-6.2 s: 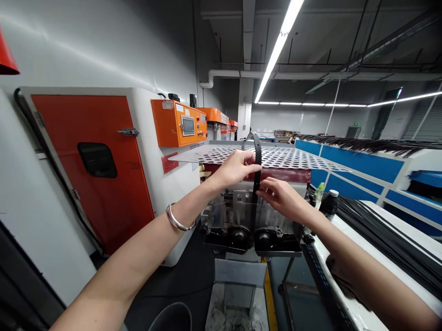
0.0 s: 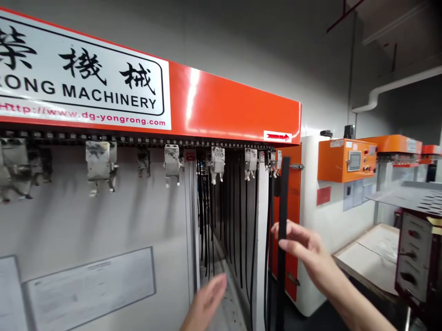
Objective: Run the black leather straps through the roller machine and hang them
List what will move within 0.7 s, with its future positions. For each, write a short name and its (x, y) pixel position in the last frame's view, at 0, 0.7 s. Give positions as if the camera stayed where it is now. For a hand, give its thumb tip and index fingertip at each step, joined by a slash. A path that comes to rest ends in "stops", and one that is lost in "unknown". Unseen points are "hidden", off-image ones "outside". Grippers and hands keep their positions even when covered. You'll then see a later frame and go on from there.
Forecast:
black leather strap: (282, 244) (257, 247)
right hand: (282, 240)/(283, 242) (257, 241)/(262, 244)

